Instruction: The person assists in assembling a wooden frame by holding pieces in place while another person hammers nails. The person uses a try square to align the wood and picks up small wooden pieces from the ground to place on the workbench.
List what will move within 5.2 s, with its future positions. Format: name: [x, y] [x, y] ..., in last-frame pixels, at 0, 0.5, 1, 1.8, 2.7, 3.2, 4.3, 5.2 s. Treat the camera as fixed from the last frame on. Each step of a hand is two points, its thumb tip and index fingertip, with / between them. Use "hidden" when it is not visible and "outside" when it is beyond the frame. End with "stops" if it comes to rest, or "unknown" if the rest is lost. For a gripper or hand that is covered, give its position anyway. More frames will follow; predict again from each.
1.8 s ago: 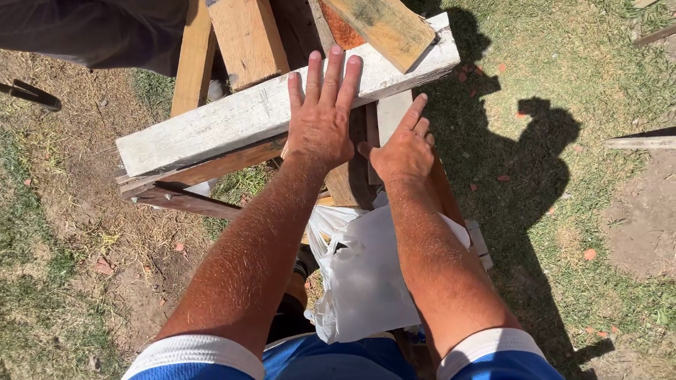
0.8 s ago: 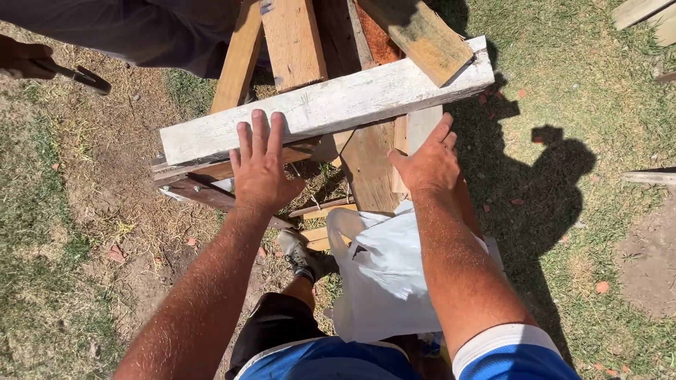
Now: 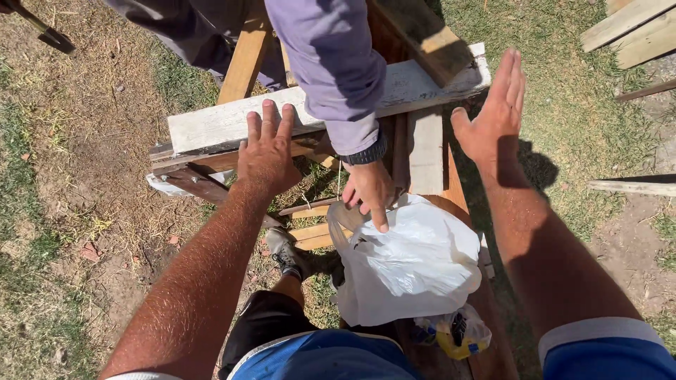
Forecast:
right hand: [459, 113]/[505, 74] [475, 108]/[484, 64] [466, 119]/[479, 72] [492, 121]/[481, 64] [458, 133]/[483, 71] [461, 134]/[483, 61] stops

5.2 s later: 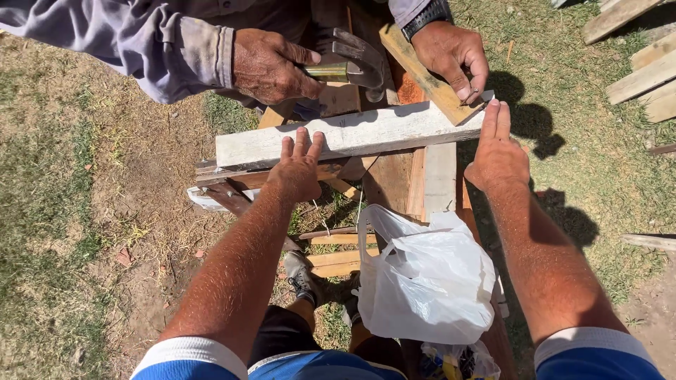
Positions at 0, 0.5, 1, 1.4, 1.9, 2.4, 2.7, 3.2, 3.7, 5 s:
left hand: [311, 185]/[320, 137] [334, 178]/[321, 131] [321, 173]/[315, 131] [313, 185]/[318, 145] [306, 186]/[311, 144] [306, 187]/[313, 137] [305, 184]/[312, 139] [306, 183]/[312, 141] [311, 183]/[315, 140] [312, 184]/[315, 138]

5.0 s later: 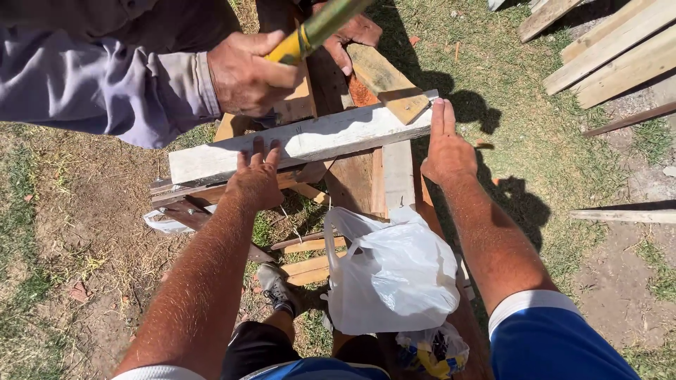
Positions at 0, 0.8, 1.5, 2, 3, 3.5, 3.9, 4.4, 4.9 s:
left hand: [275, 194]/[274, 147] [275, 197]/[274, 145] [280, 193]/[277, 145] [280, 190]/[278, 147] [205, 212]/[170, 181] [200, 220]/[174, 182] [198, 225]/[174, 182] [197, 232]/[181, 182] [245, 341]/[248, 312]
right hand: [432, 160]/[440, 101] [432, 160]/[440, 103] [436, 155]/[450, 144] [444, 152]/[444, 115] [438, 159]/[440, 122] [442, 159]/[441, 119] [442, 161]/[441, 121] [441, 161]/[440, 122] [447, 158]/[438, 121]

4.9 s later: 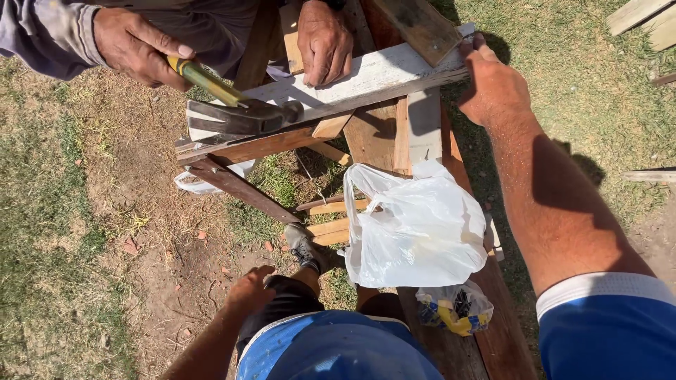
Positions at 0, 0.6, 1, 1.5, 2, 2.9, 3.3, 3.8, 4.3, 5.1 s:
left hand: [269, 290]/[272, 264] [290, 329]/[298, 308] [290, 329]/[297, 309] [289, 329]/[298, 312] [289, 329]/[299, 314] [297, 328]/[302, 318] [304, 329]/[310, 323] [311, 331]/[312, 334] stops
right hand: [478, 103]/[469, 60] [473, 109]/[470, 60] [473, 106]/[468, 59] [476, 102]/[468, 58] [467, 108]/[477, 46] [468, 104]/[475, 43] [464, 101]/[487, 36] [459, 105]/[486, 37] [461, 107]/[486, 38] [461, 109]/[470, 40]

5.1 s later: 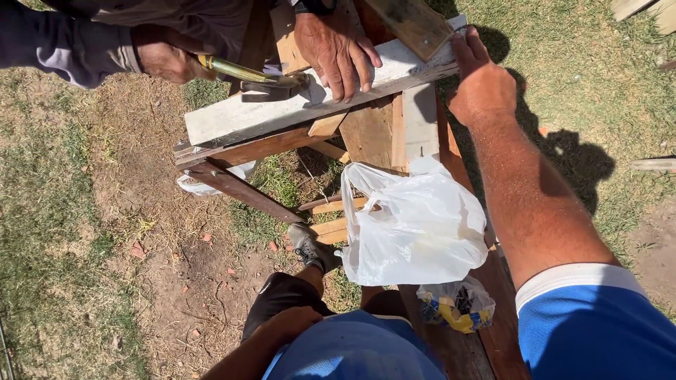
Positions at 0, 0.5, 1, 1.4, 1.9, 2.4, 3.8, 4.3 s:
left hand: [318, 327]/[319, 331] [317, 328]/[317, 331] [312, 330]/[315, 333] [312, 331]/[318, 331] [314, 320]/[317, 312] [291, 310]/[298, 296] [210, 243]/[222, 231] unknown
right hand: [457, 102]/[464, 32] [461, 101]/[460, 32] [456, 95]/[454, 35] [456, 93]/[477, 74] [458, 91]/[462, 38] [452, 96]/[462, 36] [460, 378]/[461, 362] outside

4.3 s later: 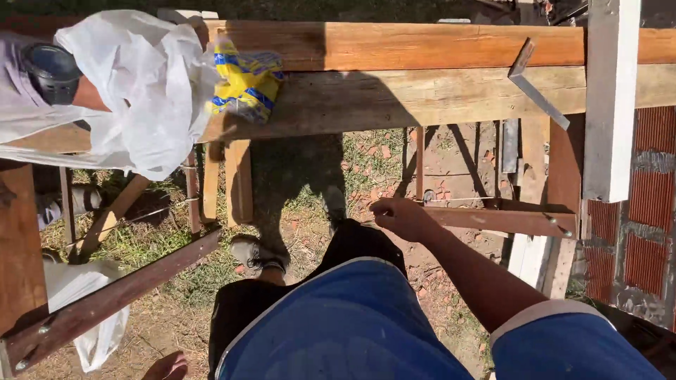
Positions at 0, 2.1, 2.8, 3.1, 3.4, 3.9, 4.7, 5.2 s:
metal try square: [527, 87] [514, 88] [387, 145] [292, 188] outside outside outside outside
right hand: [381, 219]/[375, 211] [516, 104]/[524, 84] unknown

